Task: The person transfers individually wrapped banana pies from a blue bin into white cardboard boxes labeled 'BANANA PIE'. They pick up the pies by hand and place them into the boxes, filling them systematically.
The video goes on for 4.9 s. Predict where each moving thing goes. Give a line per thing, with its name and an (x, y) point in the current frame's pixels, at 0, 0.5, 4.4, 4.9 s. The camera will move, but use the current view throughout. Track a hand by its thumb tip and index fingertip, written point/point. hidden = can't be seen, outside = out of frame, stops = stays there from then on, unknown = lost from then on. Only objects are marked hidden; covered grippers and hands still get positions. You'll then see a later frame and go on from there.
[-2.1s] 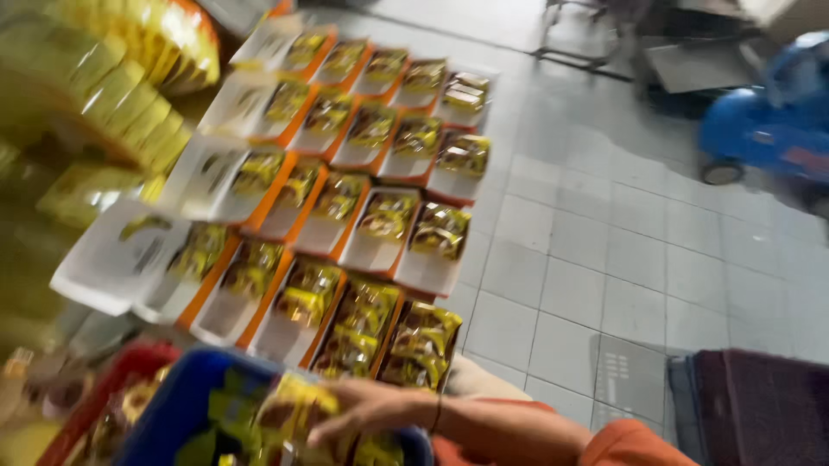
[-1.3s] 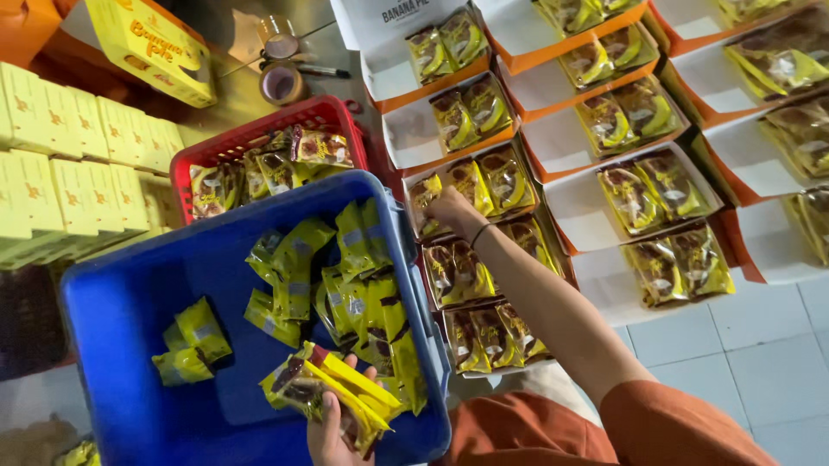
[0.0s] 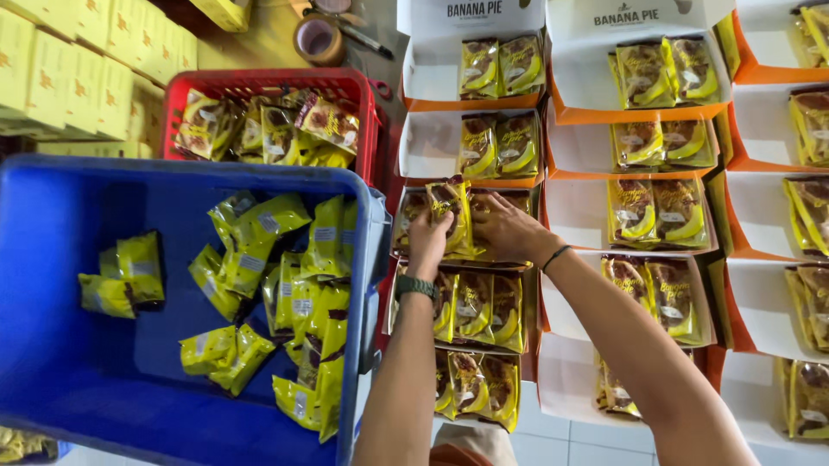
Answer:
stack of yellow wrapped banana pies: (449, 215) (445, 216) (419, 252) (419, 252)
left hand: (458, 221)/(443, 216) (434, 226)/(428, 208) unknown
right hand: (480, 259)/(482, 247) (451, 240)/(450, 217) (335, 431)/(315, 363) (226, 425)/(249, 376)

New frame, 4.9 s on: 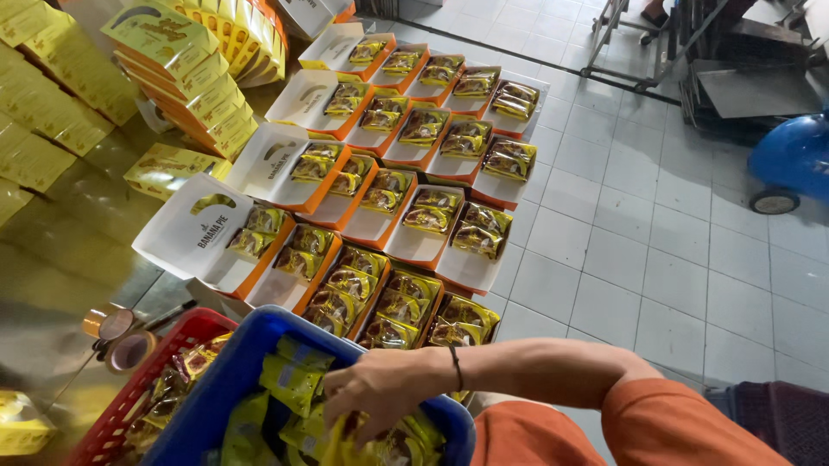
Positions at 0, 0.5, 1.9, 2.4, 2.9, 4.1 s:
yellow wrapped banana pie: hidden hidden (258, 408) (268, 390) (279, 388) (339, 421)
right hand: (358, 461)/(335, 436) outside outside (317, 383)/(280, 362) (289, 396)/(292, 371) (364, 385)/(350, 387)

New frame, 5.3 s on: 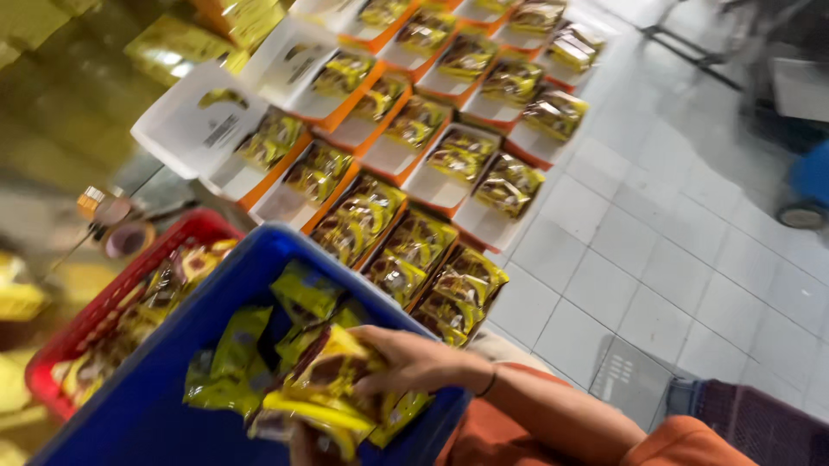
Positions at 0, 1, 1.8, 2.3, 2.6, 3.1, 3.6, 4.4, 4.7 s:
stack of yellow wrapped banana pies: hidden (278, 219) (290, 237) (295, 220) (296, 217) (295, 203) stops
yellow wrapped banana pie: (334, 369) (296, 201) hidden hidden hidden hidden hidden hidden hidden
right hand: (359, 400)/(343, 343) (300, 200)/(303, 185) (311, 199)/(302, 182) (325, 203)/(301, 194) (323, 207)/(301, 191) (324, 187)/(313, 161) (344, 223)/(335, 213) outside outside

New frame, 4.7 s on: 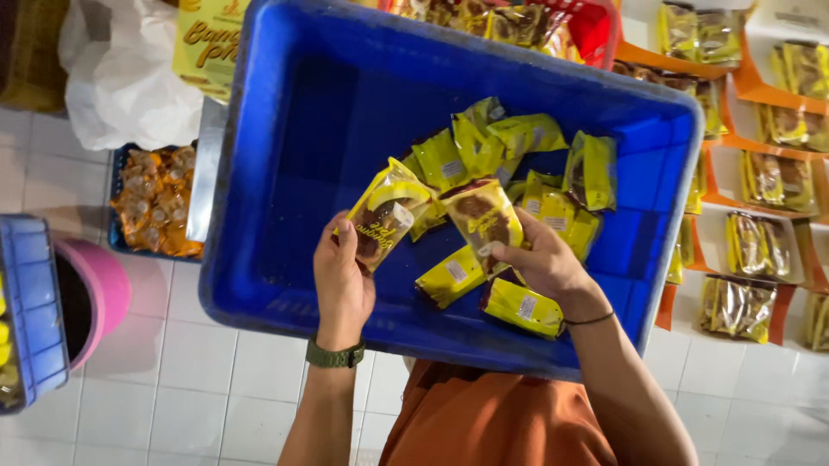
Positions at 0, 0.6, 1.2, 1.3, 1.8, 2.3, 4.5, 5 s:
stack of yellow wrapped banana pies: (385, 214) (441, 206) (330, 199) (330, 196) (332, 196) (332, 198) hidden outside
yellow wrapped banana pie: hidden (461, 151) (421, 180) (423, 180) (441, 200) (437, 200) hidden hidden
yellow wrapped banana pie: hidden hidden hidden hidden (399, 243) (383, 246) (653, 7) (650, 16)
left hand: (345, 222)/(352, 216) (437, 225)/(418, 198) (342, 184)/(314, 176) stops
right hand: (487, 260)/(482, 224) (465, 241)/(467, 226) (409, 232)/(420, 172) (417, 232)/(422, 172) (452, 206)/(452, 183) (393, 262)/(400, 242) (657, 12)/(648, 26) (650, 33)/(659, 36)

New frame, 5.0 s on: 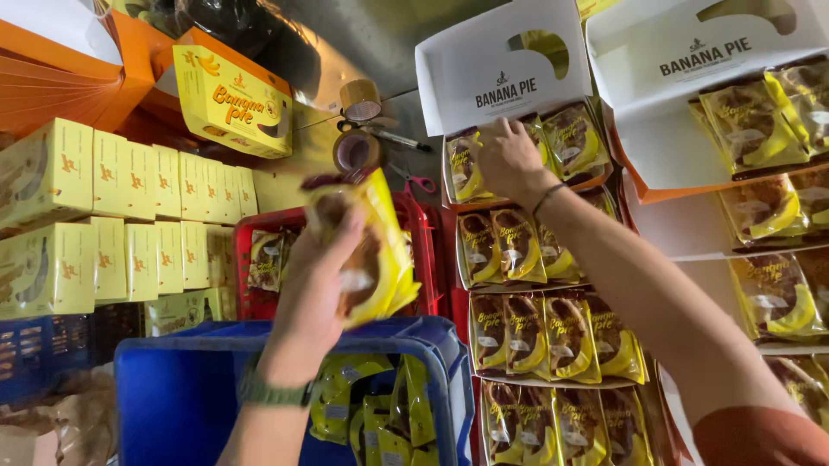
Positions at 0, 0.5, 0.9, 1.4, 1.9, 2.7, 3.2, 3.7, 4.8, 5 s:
stack of yellow wrapped banana pies: (365, 246) (489, 146) (493, 159) (489, 156) (480, 168) (498, 156) (503, 155) (501, 156) (450, 223) (450, 223)
left hand: (365, 223)/(374, 220) (493, 129)/(490, 137) (509, 149)/(467, 164) (491, 169)/(477, 151) (473, 181)/(461, 152) (521, 169)/(507, 139) (518, 172)/(501, 140) (519, 167)/(501, 141) outside outside
right hand: (475, 182)/(493, 175) (503, 193)/(507, 157) (514, 175)/(523, 168) (493, 183)/(481, 152) (499, 189)/(487, 175) (527, 166)/(541, 140) (562, 154)/(580, 127) (562, 171)/(571, 144) (567, 455)/(560, 460) outside

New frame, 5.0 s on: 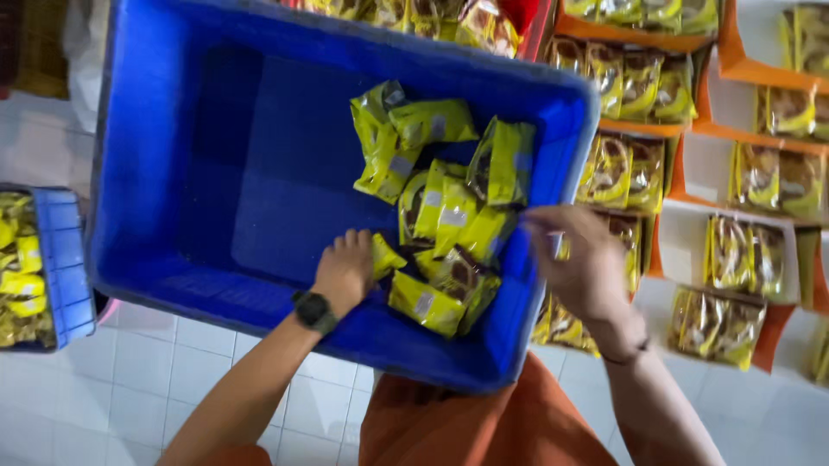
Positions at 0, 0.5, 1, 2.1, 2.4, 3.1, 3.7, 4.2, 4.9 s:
stack of yellow wrapped banana pies: (381, 256) (350, 249) (316, 224) (332, 272) (271, 205) (224, 190) (238, 190) (232, 187) (244, 194)
yellow wrapped banana pie: (464, 274) (458, 295) (397, 240) hidden hidden hidden hidden hidden hidden
yellow wrapped banana pie: (505, 162) (505, 162) (505, 162) (505, 162) (505, 162) (483, 159) (375, 247) (364, 266) (364, 283)
left hand: (377, 298)/(366, 249) (346, 252)/(361, 221) (311, 213)/(332, 195) (368, 301)/(355, 236) (277, 203)/(288, 182) (203, 171)/(245, 173) (220, 169)/(260, 166) (221, 174)/(254, 164) (219, 179)/(248, 163)
right hand: (530, 232)/(525, 222) (451, 308)/(472, 291) (410, 287)/(429, 263) (325, 263)/(353, 220) (398, 324)/(409, 283) (451, 192)/(501, 155) (375, 264)/(383, 250) (430, 220)/(456, 195) (353, 306)/(377, 257)

